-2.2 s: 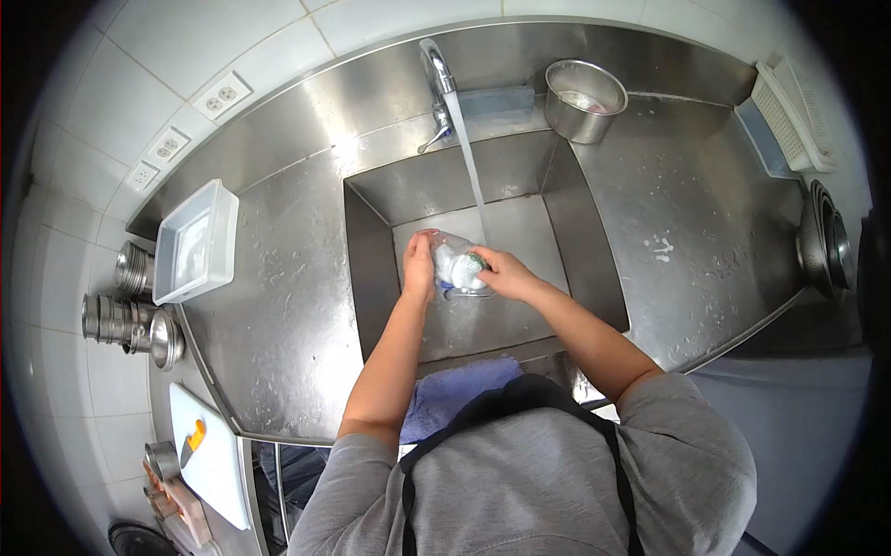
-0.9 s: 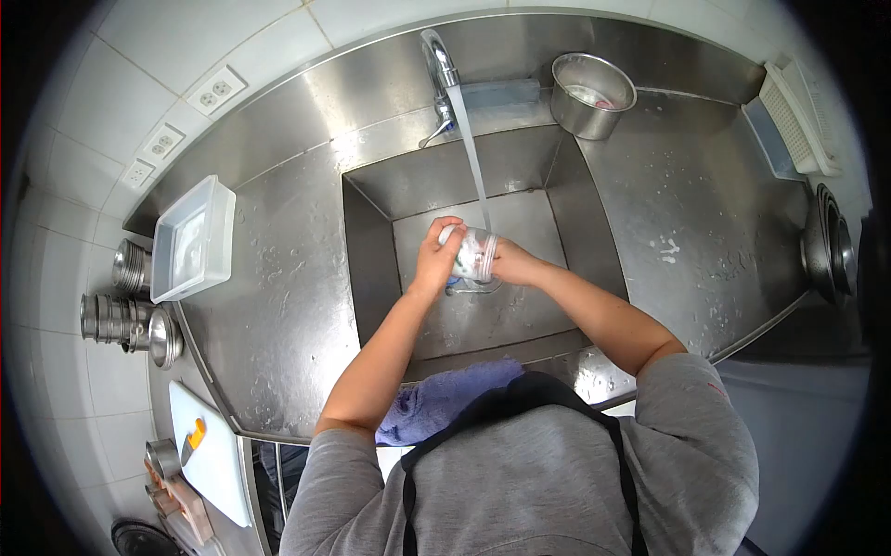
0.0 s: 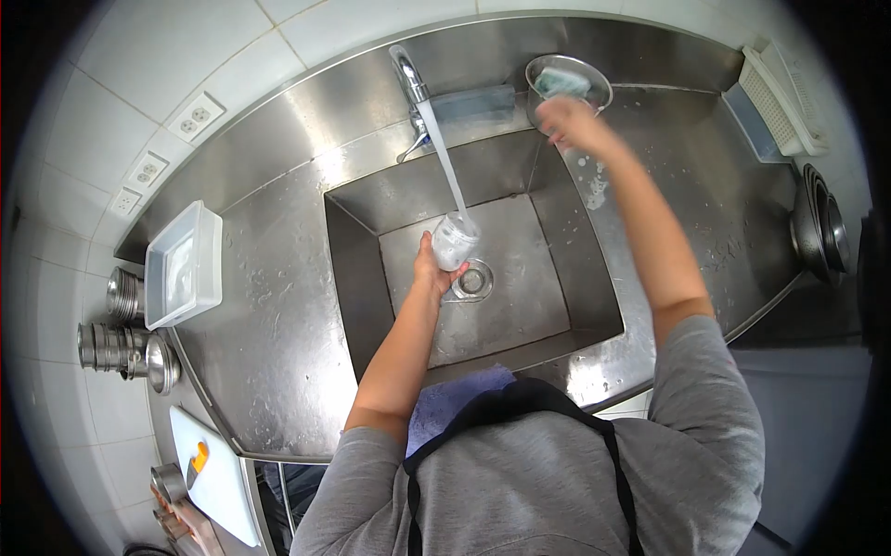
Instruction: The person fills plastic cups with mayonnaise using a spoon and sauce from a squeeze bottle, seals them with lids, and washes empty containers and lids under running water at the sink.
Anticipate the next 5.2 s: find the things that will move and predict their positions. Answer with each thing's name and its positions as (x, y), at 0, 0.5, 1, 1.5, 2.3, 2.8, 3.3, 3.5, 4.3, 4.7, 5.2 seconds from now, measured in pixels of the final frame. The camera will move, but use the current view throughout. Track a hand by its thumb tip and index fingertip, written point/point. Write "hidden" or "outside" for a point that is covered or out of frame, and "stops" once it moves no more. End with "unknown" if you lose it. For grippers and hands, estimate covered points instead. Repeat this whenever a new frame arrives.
clear plastic jar: (454, 240) (447, 242) (459, 235) (450, 257) (474, 234) (454, 250) (457, 236) (456, 235) (455, 243) (457, 239) (466, 247)
blue plastic lid: (434, 286) (435, 281) (436, 278) (430, 273) (446, 299) (445, 301) (451, 288) (452, 287) (446, 285) (445, 280) (456, 257)
left hand: (426, 231)/(447, 233) (426, 233)/(452, 233) (442, 298)/(435, 282) (453, 284)/(451, 266) (456, 269)/(460, 259) (471, 267)/(436, 231) (478, 252)/(445, 215) (478, 248)/(445, 216) (431, 235)/(462, 247) (425, 234)/(462, 244) (445, 229)/(448, 239)
right hand: (539, 109)/(540, 114) (443, 249)/(444, 216) (463, 256)/(456, 225) (456, 229)/(449, 247) (466, 254)/(473, 218) (466, 214)/(470, 216) (444, 218)/(452, 215) (457, 204)/(466, 210) (453, 268)/(447, 272) (464, 251)/(463, 244) (481, 253)/(486, 246)

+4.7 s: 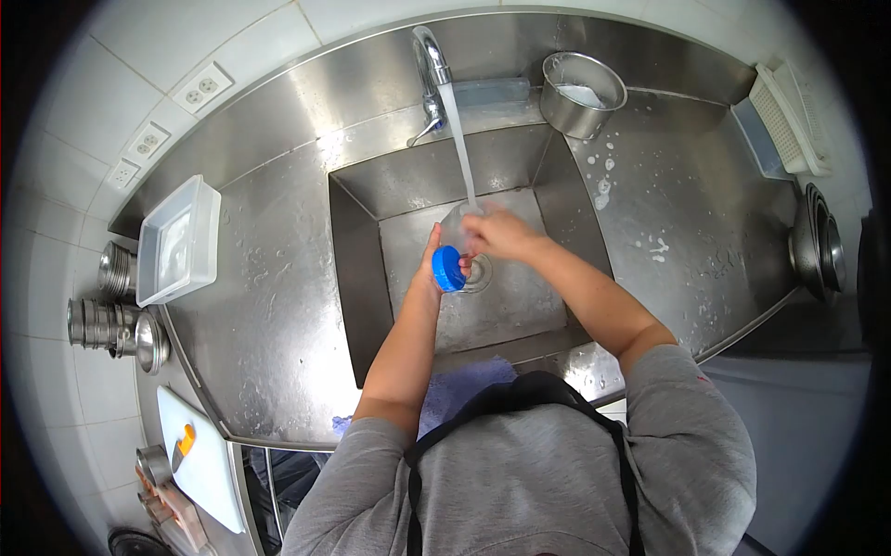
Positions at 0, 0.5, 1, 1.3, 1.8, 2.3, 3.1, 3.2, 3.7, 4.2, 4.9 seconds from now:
clear plastic jar: (462, 228) (470, 236) (501, 233) (480, 211) (473, 213) (492, 209) (383, 237) (396, 242) (454, 233) (464, 236) (465, 221)
blue plastic lid: (448, 268) (460, 246) (492, 245) (472, 238) (461, 254) (439, 258) (405, 265) (410, 268) (467, 214) hidden hidden
metal spoon: (462, 290) (462, 290) (462, 290) (462, 290) (462, 290) (467, 281) (478, 261) (482, 256) (512, 204) (534, 199) (531, 216)
left hand: (430, 221)/(467, 233) (450, 216)/(452, 227) (487, 218)/(485, 207) (461, 220)/(456, 201) (465, 237)/(473, 226) (478, 228)/(483, 223) (397, 252)/(389, 244) (403, 255)/(394, 247) (440, 208)/(449, 227) (451, 216)/(453, 230) (398, 139)/(403, 151)
right hand: (471, 239)/(469, 233) (488, 242)/(493, 236) (467, 230)/(492, 214) (458, 206)/(482, 193) (502, 184)/(505, 187) (445, 293)/(452, 290) (457, 236)/(456, 247) (466, 222)/(463, 233) (472, 234)/(482, 223) (486, 210)/(487, 192) (479, 244)/(484, 234)

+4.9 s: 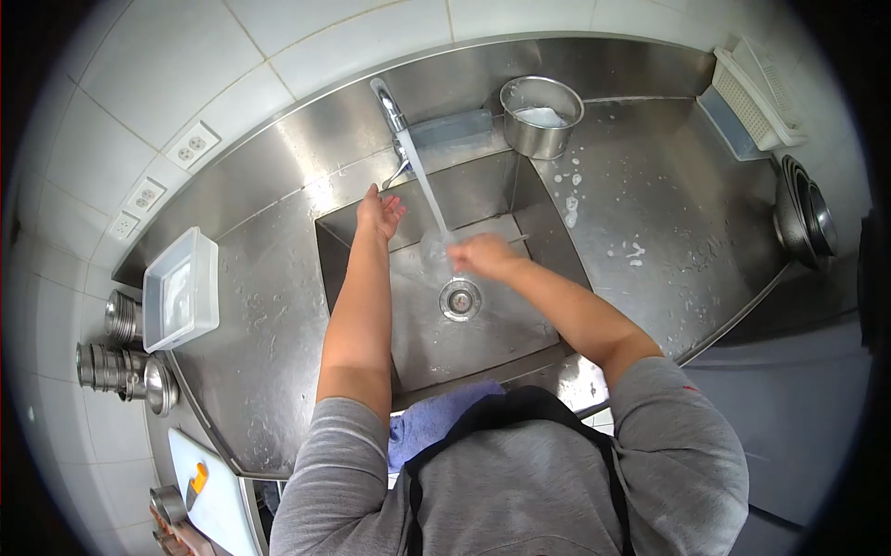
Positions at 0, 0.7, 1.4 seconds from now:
left hand: (373, 183)/(381, 193) (429, 287)/(439, 270) (373, 189)/(387, 193)

